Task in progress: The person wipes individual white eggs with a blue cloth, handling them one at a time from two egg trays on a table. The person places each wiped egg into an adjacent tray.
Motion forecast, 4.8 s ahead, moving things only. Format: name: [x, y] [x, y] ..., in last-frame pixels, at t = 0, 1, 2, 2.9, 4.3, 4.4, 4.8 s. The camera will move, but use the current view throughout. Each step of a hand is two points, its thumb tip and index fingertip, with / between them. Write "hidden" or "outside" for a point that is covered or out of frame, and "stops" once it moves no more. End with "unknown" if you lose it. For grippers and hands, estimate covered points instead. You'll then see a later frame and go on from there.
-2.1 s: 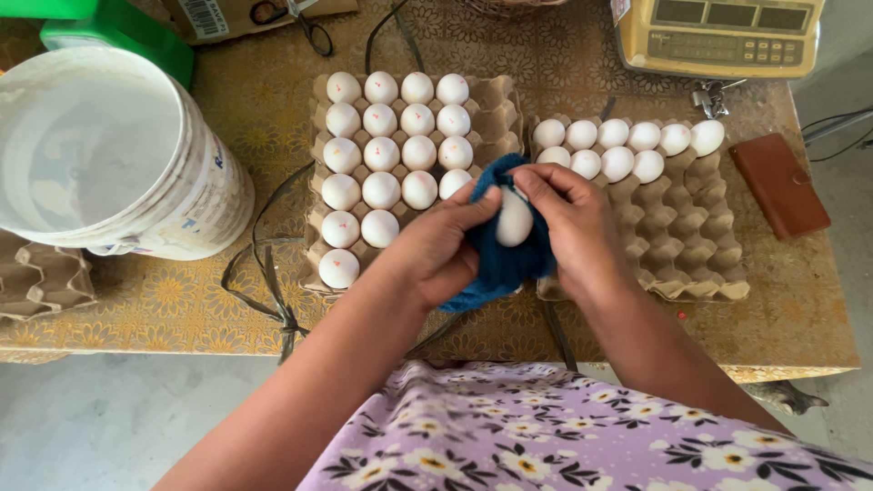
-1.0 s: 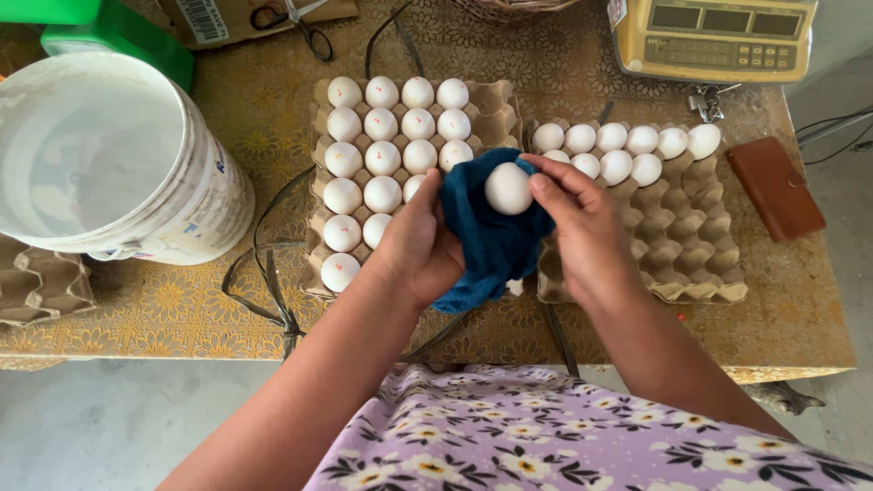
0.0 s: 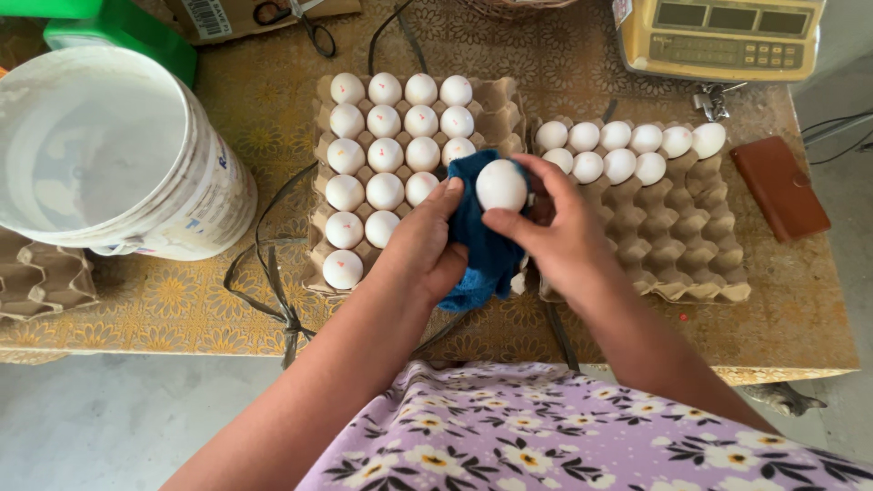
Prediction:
blue cloth: [483, 245] [495, 252] [521, 254] [494, 246] [500, 256] [503, 256] [500, 243]
white egg: [501, 187] [502, 208] [521, 204] [516, 194] [523, 198] [533, 205] [544, 189]
left hand: [455, 180]/[479, 172] [466, 178]/[509, 187] [473, 172]/[522, 190] [476, 167]/[511, 172] [475, 185]/[505, 189] [475, 185]/[513, 191] [483, 167]/[513, 161]
right hand: [487, 218]/[503, 164] [541, 193]/[527, 182] [539, 217]/[509, 174] [532, 181]/[513, 156] [523, 221]/[509, 170] [539, 223]/[512, 175] [535, 218]/[533, 160]

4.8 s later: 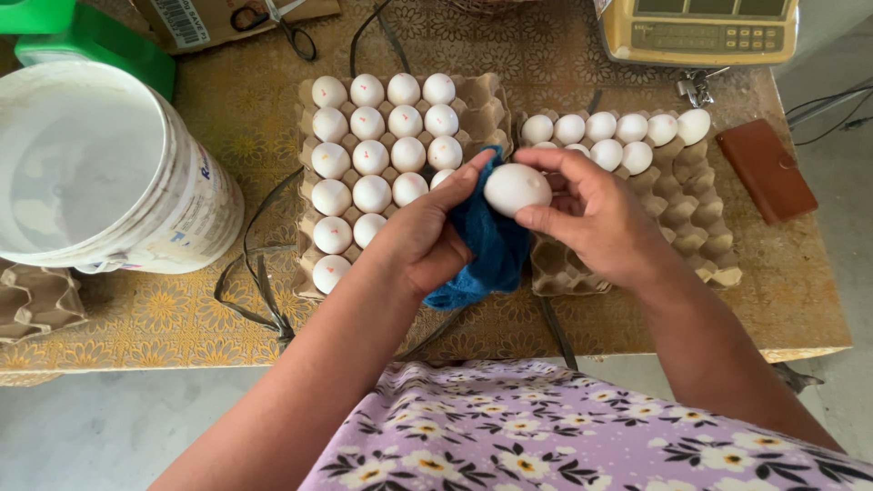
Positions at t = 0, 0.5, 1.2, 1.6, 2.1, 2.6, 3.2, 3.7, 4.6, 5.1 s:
blue cloth: [486, 243] [479, 251] [492, 238] [494, 231] [490, 237] [473, 246] [456, 258] [454, 256] [470, 260] [468, 254]
white egg: [517, 190] [521, 193] [689, 151] [686, 145] [668, 165] stops
white egg: [441, 120] [441, 120] [441, 120] [441, 120] [441, 120] [441, 120] [441, 120] [437, 126] [469, 216] [473, 219]
left hand: [465, 168]/[495, 161] [472, 176]/[501, 182] [458, 184]/[494, 187] [460, 184]/[498, 192] [456, 191]/[494, 196] [439, 224]/[476, 215] [428, 244]/[455, 213] [432, 250]/[452, 210] [427, 190]/[481, 190] [434, 194]/[473, 202]
right hand: [519, 217]/[514, 159] [521, 219]/[509, 163] [675, 166]/[702, 130] [672, 163]/[695, 123] [671, 170]/[705, 134] [448, 192]/[452, 166] [442, 154]/[459, 135] [425, 133]/[445, 110] [513, 226]/[488, 194] [472, 202]/[466, 191]

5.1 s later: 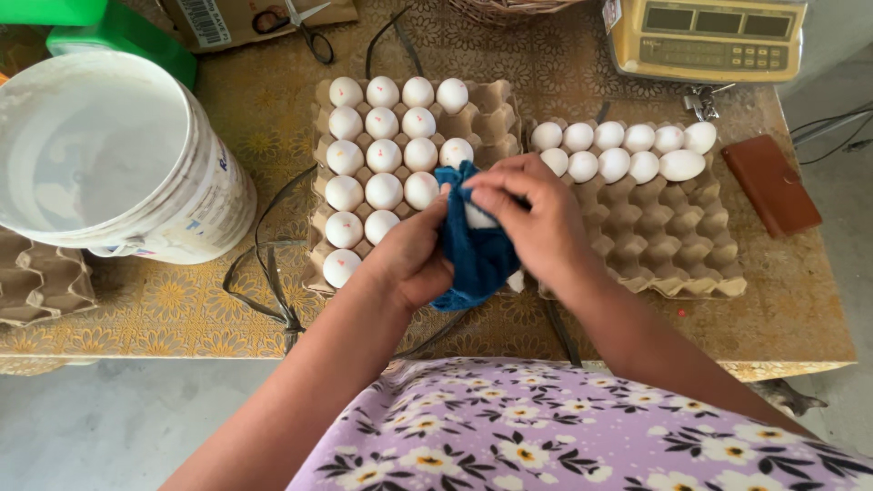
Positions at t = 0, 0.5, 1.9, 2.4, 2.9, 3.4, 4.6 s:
white egg: [482, 211] [479, 219] [486, 198] [485, 202] [476, 201] [479, 191] [456, 194]
left hand: [443, 185]/[482, 195] [449, 195]/[480, 202] [450, 181]/[488, 187] [457, 185]/[477, 166] [450, 180]/[475, 177] [454, 187]/[474, 166] [420, 182]/[452, 180]
right hand: [481, 193]/[475, 182] [478, 196]/[474, 188] [503, 182]/[500, 171] [481, 192]/[481, 170] [491, 203]/[486, 189] [499, 177]/[485, 161] [511, 224]/[489, 177]

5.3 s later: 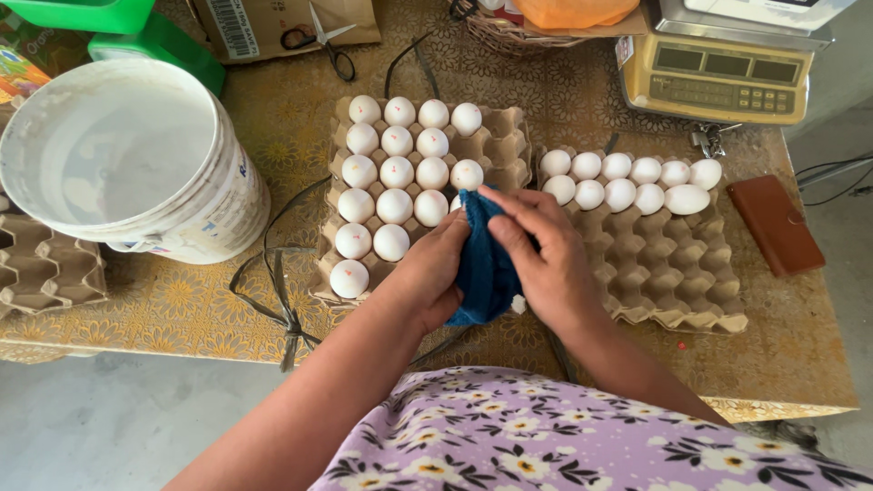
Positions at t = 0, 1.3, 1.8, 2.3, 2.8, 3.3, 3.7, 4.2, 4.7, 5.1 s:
blue cloth: [484, 259] [495, 267] [494, 271] [480, 270] [480, 253] [477, 258] [485, 258] [483, 247] [478, 250] [500, 250]
white egg: hidden [503, 228] [502, 242] [488, 233] [487, 234] [485, 234] hidden hidden hidden [497, 213]
left hand: [468, 215]/[491, 205] [471, 231]/[488, 227] [470, 228]/[491, 228] [458, 224]/[478, 216] [465, 209]/[483, 199] [455, 206]/[484, 209] [470, 208]/[490, 207] [463, 209]/[482, 195] [459, 209]/[487, 208] [458, 206]/[487, 206]
right hand: [497, 224]/[489, 196] [530, 219]/[518, 207] [510, 228]/[508, 216] [501, 233]/[492, 212] [508, 233]/[499, 205] [502, 235]/[490, 207] [507, 234]/[497, 208] [521, 226]/[506, 206] [499, 245]/[490, 222] [550, 197]/[530, 185]

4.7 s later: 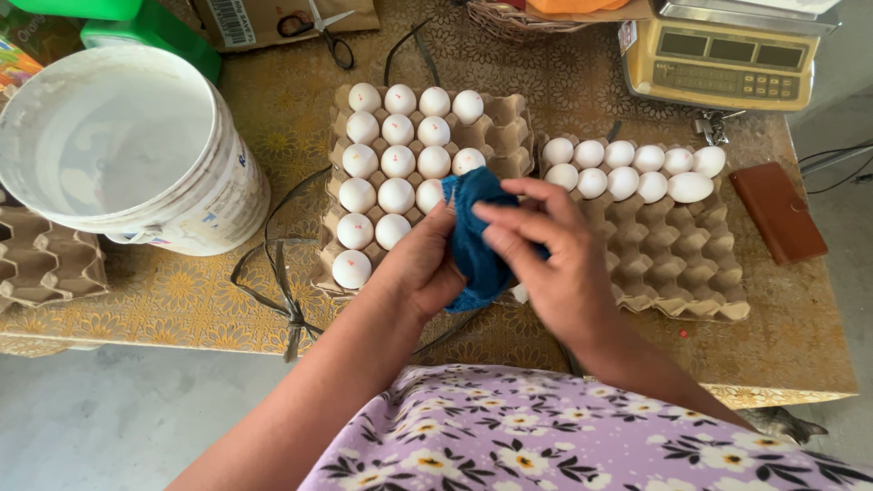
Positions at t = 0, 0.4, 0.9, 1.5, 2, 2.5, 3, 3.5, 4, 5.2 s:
blue cloth: [480, 240] [503, 240] [502, 249] [496, 254] [458, 254] [473, 264] [482, 259] [481, 259] [476, 264] [476, 279]
white egg: hidden [500, 202] [504, 205] [500, 215] [467, 210] [481, 227] [479, 218] [476, 219] [491, 211] [489, 232]
left hand: [461, 198]/[489, 196] [459, 195]/[489, 195] [473, 200]/[504, 201] [467, 212]/[483, 200] [434, 195]/[464, 202] [448, 207]/[479, 213] [445, 200]/[475, 210] [443, 202]/[471, 210] [462, 208]/[482, 200] [456, 213]/[483, 221]
right hand: [502, 235]/[493, 211] [554, 185]/[533, 173] [519, 174]/[511, 174] [515, 191]/[507, 192] [471, 247]/[468, 198] [495, 244]/[505, 208] [537, 288]/[554, 235] [550, 285]/[551, 238] [475, 239]/[479, 181] [478, 272]/[484, 199]

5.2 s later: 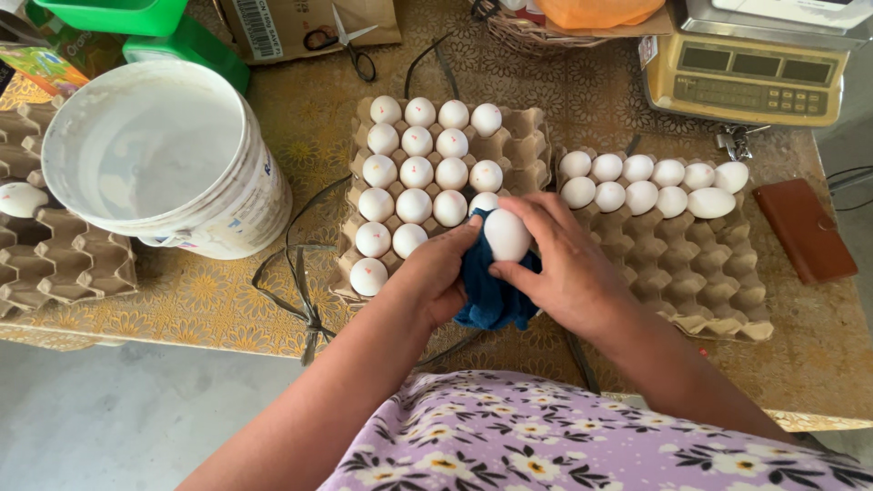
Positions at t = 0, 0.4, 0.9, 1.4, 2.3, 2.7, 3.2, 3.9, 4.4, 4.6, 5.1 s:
blue cloth: [492, 280] [500, 278] [491, 271] [506, 261] [502, 266] [471, 263] [463, 268] [489, 283] [498, 272] [490, 263] [517, 268]
white egg: [506, 233] [511, 232] [504, 226] [541, 208] [579, 219] [579, 219] [579, 219] [579, 219] [579, 219] [579, 219] hidden
white egg: [454, 115] [454, 115] [454, 115] [454, 115] [454, 115] [454, 115] [452, 95] [501, 245] [520, 232] [515, 237] [529, 232]
left hand: [474, 215]/[500, 223] [480, 211]/[508, 225] [482, 205]/[506, 212] [482, 206]/[502, 209] [470, 267]/[506, 225] [435, 229]/[465, 229] [423, 238]/[466, 241] [463, 212]/[496, 208] [489, 228]/[505, 217] [476, 220]/[495, 218] [489, 203]/[535, 215]
right hand: [495, 271]/[503, 200] [526, 235]/[514, 209] [493, 252]/[498, 199] [546, 226]/[549, 185] [543, 163]/[546, 144] [461, 107]/[466, 91] [453, 89]/[463, 79] [502, 265]/[508, 214] [503, 257]/[523, 209] [500, 264]/[517, 215] [544, 214]/[527, 187]

